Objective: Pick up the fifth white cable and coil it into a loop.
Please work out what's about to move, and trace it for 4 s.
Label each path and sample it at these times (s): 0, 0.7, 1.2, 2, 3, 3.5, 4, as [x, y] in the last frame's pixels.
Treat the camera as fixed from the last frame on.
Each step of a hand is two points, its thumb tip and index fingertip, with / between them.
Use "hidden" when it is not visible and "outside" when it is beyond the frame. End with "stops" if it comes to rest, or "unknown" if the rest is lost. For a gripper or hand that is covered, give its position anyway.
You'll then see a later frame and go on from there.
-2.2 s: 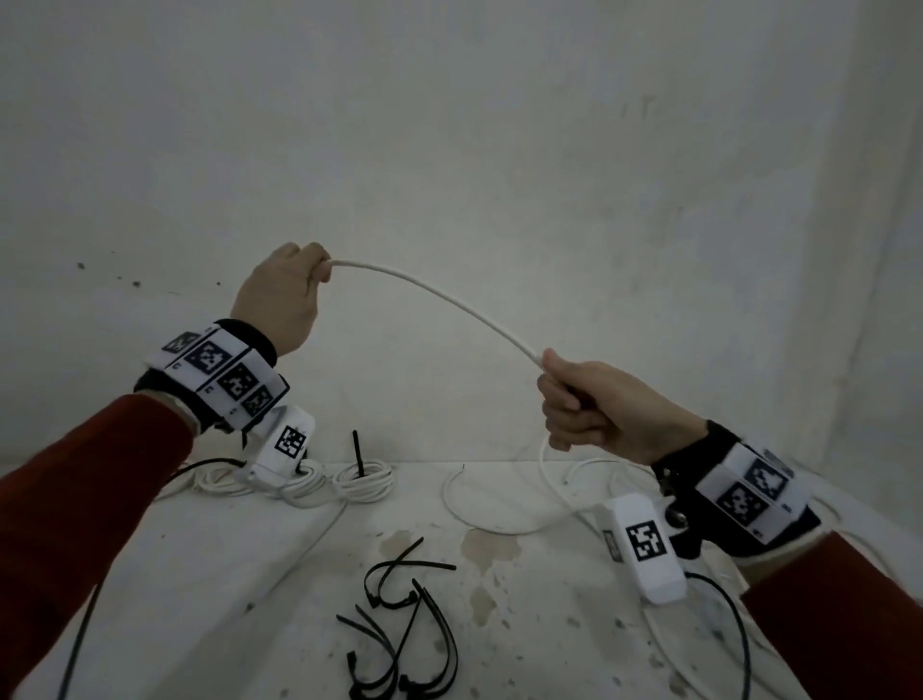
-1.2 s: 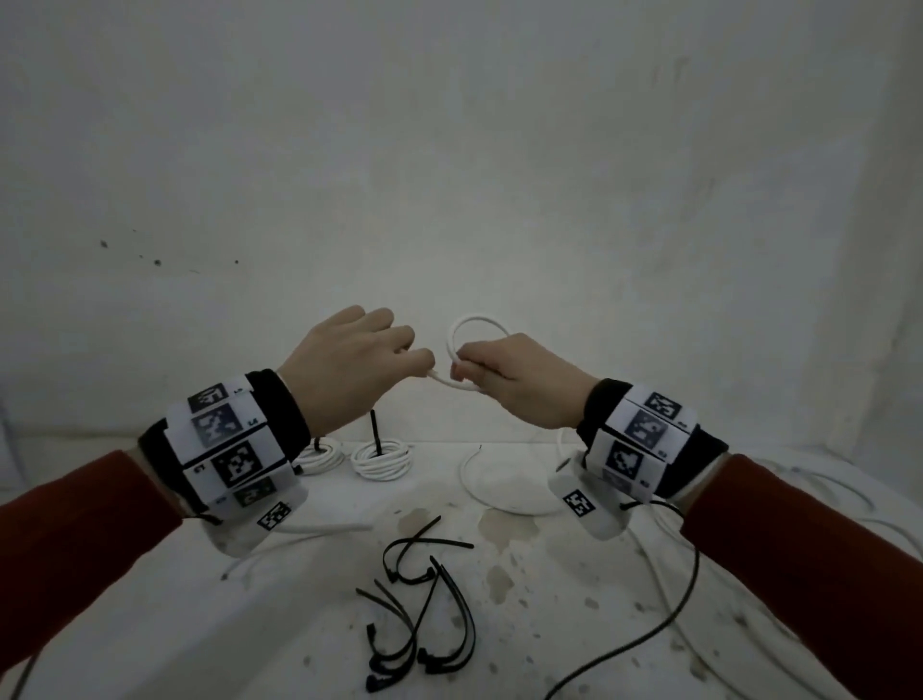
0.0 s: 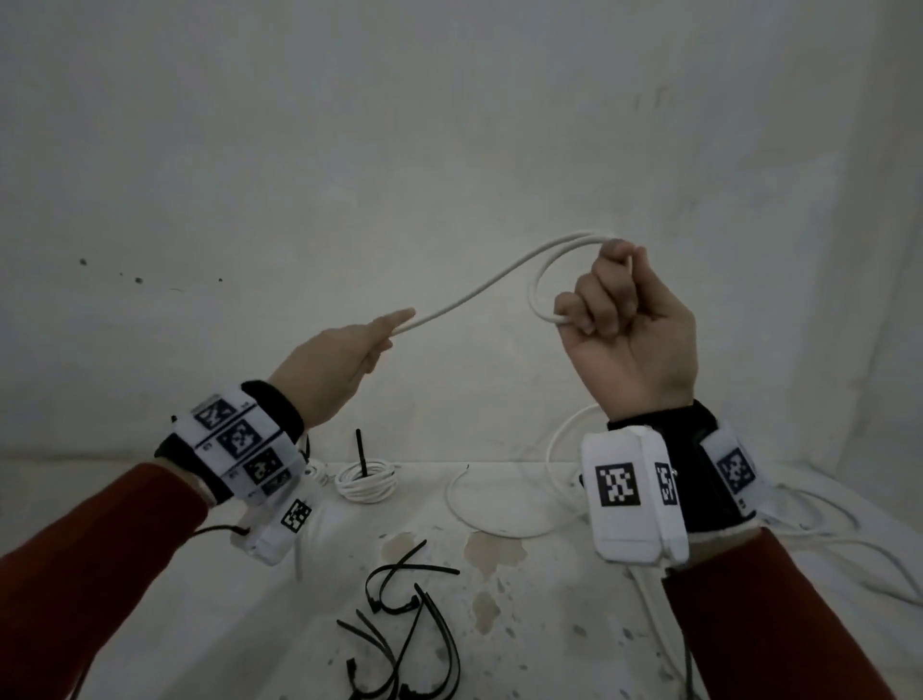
white cable (fifth): [545, 257] [498, 308] [479, 363] [573, 285] [513, 391] [504, 372] [493, 409]
left hand: [374, 348]/[413, 311] [420, 399]/[446, 403] [449, 341]/[473, 324] [427, 345]/[451, 347] [343, 404]/[416, 393] [488, 404]/[493, 375] [460, 408]/[453, 420]
right hand: [617, 250]/[609, 254] [479, 300]/[467, 313] [486, 313]/[518, 395] [639, 260]/[634, 283] [505, 401]/[532, 425] [543, 316]/[546, 381] [546, 336]/[507, 416]

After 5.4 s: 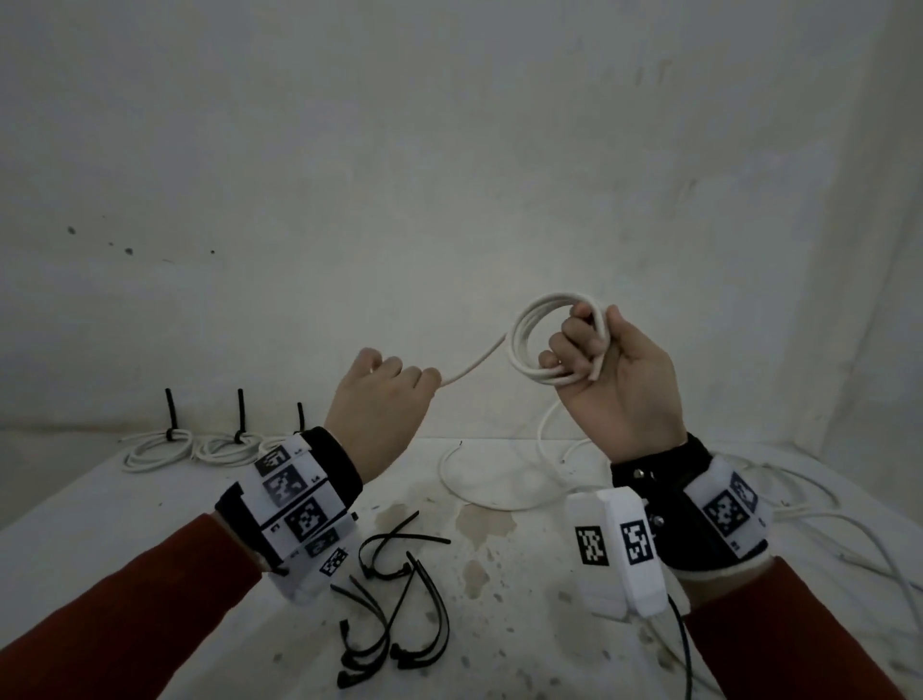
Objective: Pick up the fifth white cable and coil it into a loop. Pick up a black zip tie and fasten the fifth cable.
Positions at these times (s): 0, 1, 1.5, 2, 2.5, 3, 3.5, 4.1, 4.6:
white cable (fifth): [551, 338] [465, 384] [467, 422] [475, 431] [471, 446] [463, 423] [441, 475] [354, 508] [331, 487]
black zip tie: [379, 540] [379, 540] [379, 540] [379, 540] [379, 540] [379, 540] [379, 540] [379, 540] [329, 575]
left hand: [406, 392]/[414, 390] [446, 389]/[434, 389] [444, 364]/[446, 386] [485, 405]/[459, 400] [460, 390]/[466, 417] [443, 363]/[453, 408] [440, 407]/[438, 455] [351, 456]/[343, 490] [317, 437]/[318, 475]
right hand: [602, 306]/[582, 314] [454, 373]/[472, 415] [491, 326]/[471, 401] [501, 329]/[499, 358] [475, 364]/[479, 401] [494, 353]/[481, 380] [450, 395]/[435, 459] [413, 492]/[413, 497] [390, 557]/[392, 546]

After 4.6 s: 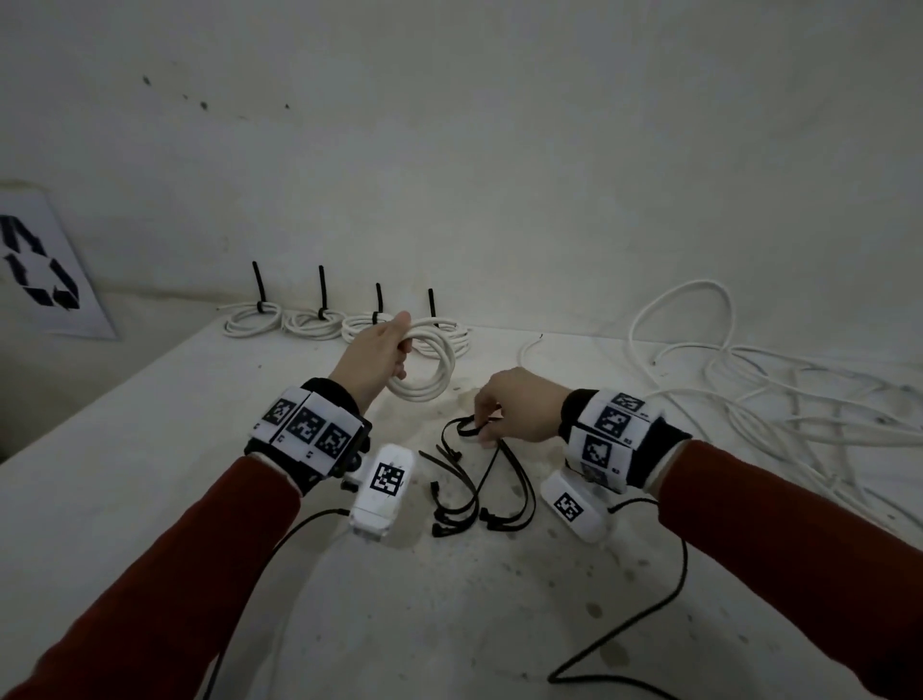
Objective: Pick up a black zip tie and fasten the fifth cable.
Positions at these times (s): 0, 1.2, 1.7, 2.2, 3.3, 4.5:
white cable (fifth): [421, 362] [480, 363] [518, 363] [548, 375] [578, 389] [581, 387]
black zip tie: [469, 429] hidden hidden hidden [662, 226] [646, 233]
left hand: [406, 311]/[409, 348] [474, 306]/[469, 345] [514, 296]/[516, 342] [559, 330]/[547, 369] [561, 316]/[572, 374] [564, 310]/[573, 365]
right hand: [477, 434]/[477, 424] [582, 361]/[561, 365] [548, 344]/[539, 334] [571, 327]/[561, 318] [593, 326]/[586, 304] [588, 319]/[578, 306]

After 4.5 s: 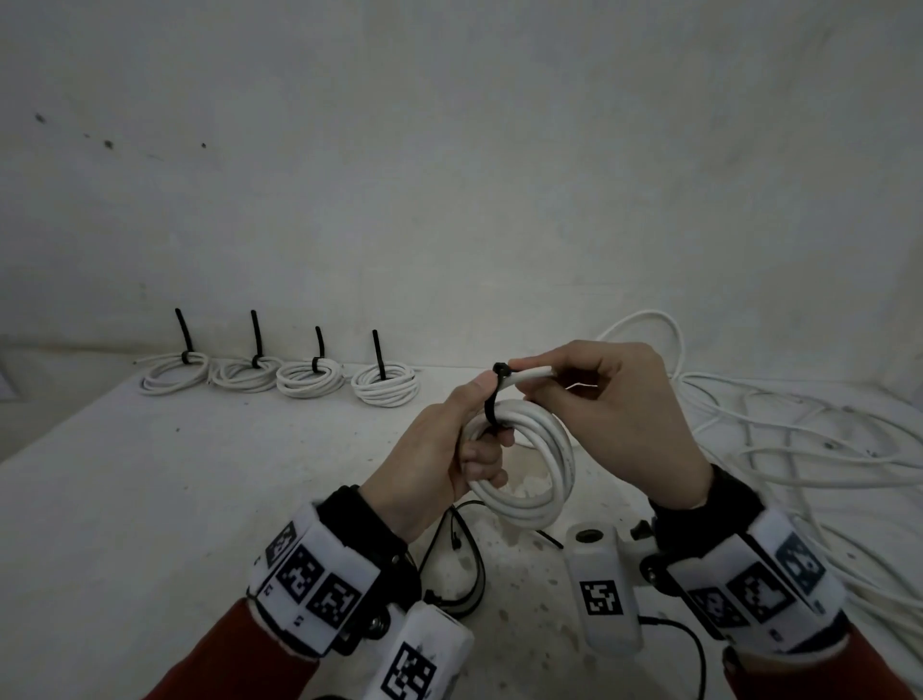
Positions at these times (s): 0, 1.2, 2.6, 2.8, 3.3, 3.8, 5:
white cable (fifth): [519, 456] [527, 461] [427, 407] [430, 420] [415, 431] [431, 403] [443, 382]
black zip tie: [493, 395] [508, 401] [445, 395] [443, 401] [413, 372] [432, 345] [442, 348]
left hand: [495, 371]/[511, 429] [498, 387]/[522, 430] [439, 369]/[421, 403] [443, 365]/[425, 406] [414, 360]/[413, 404] [420, 388]/[420, 383] [441, 397]/[420, 393]
right hand: [524, 377]/[510, 365] [509, 383]/[560, 353] [453, 424]/[467, 476] [447, 428]/[456, 481] [431, 433]/[454, 378] [444, 395]/[452, 404] [496, 383]/[489, 381]

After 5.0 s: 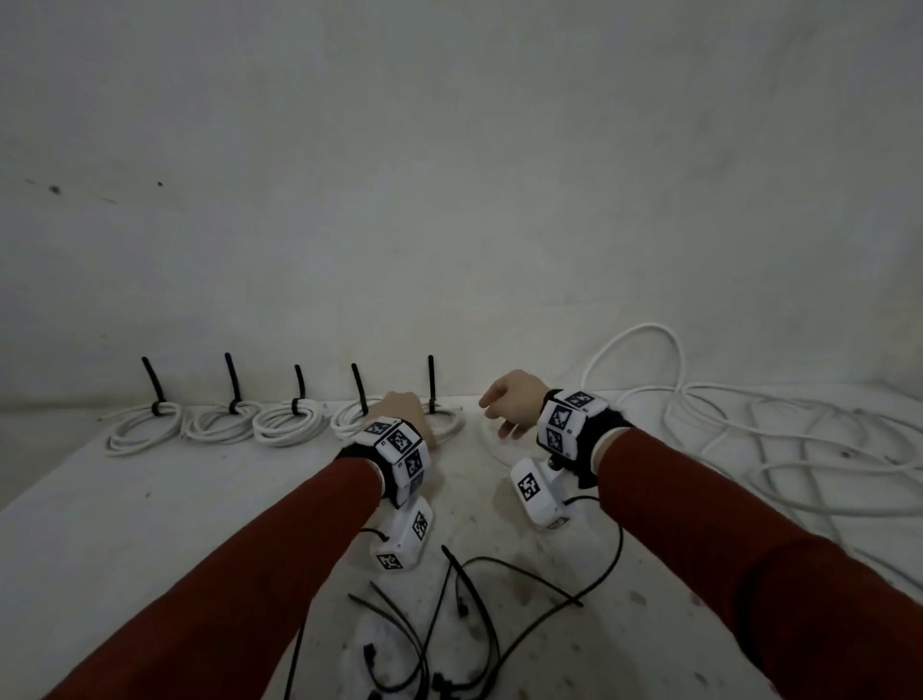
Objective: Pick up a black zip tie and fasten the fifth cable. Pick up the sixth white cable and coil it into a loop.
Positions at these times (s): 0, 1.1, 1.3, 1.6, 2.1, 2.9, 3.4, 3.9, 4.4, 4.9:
white cable (sixth): [522, 450] [589, 210] [564, 241] [543, 318] [496, 180] [444, 236] [531, 274] [579, 364] [563, 337] [533, 311]
left hand: [434, 433]/[411, 431] [516, 181]/[507, 221] [428, 138]/[428, 179] [340, 227]/[343, 236] [491, 256]/[489, 223] [252, 181]/[282, 184] [418, 288]/[409, 301] [483, 347]/[472, 355] [466, 341]/[449, 354] [497, 363]/[487, 361]
right hand: [492, 414]/[484, 412] [620, 290]/[633, 315] [659, 341]/[694, 381] [771, 296]/[786, 348] [572, 136]/[559, 163] [678, 329]/[678, 366] [862, 96]/[830, 97] [589, 271]/[576, 291] [609, 240]/[584, 266] [539, 340]/[533, 347]

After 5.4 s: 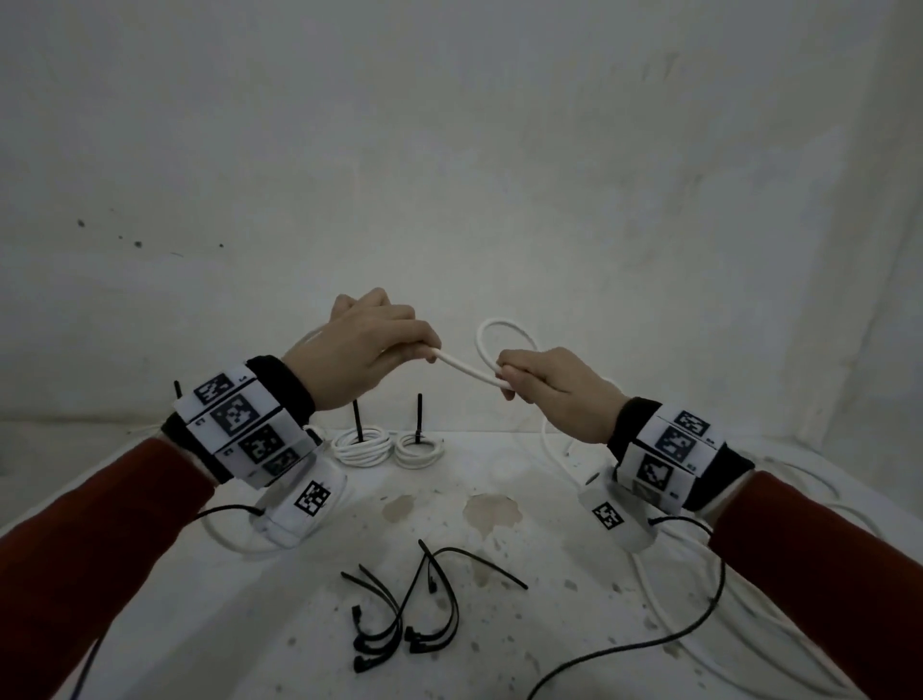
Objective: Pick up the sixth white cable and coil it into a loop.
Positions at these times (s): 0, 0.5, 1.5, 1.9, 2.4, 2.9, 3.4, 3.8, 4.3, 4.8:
white cable (sixth): [498, 355] [513, 297] [613, 212] [598, 252] [502, 331] [475, 327] [482, 337] [496, 331] [600, 265] [596, 299]
left hand: [435, 344]/[442, 351] [435, 254]/[474, 232] [391, 315]/[432, 276] [432, 390]/[489, 374] [439, 308]/[456, 309] [460, 305]/[461, 330] [466, 278]/[454, 321] [473, 292]/[489, 315] [427, 360]/[421, 362] [444, 427]/[473, 410]
right hand: [500, 365]/[509, 396] [553, 252]/[539, 292] [703, 177]/[703, 177] [610, 199]/[605, 204] [505, 311]/[503, 366] [514, 288]/[495, 317] [515, 297]/[495, 338] [530, 267]/[521, 310] [665, 224]/[657, 232] [601, 259]/[575, 274]

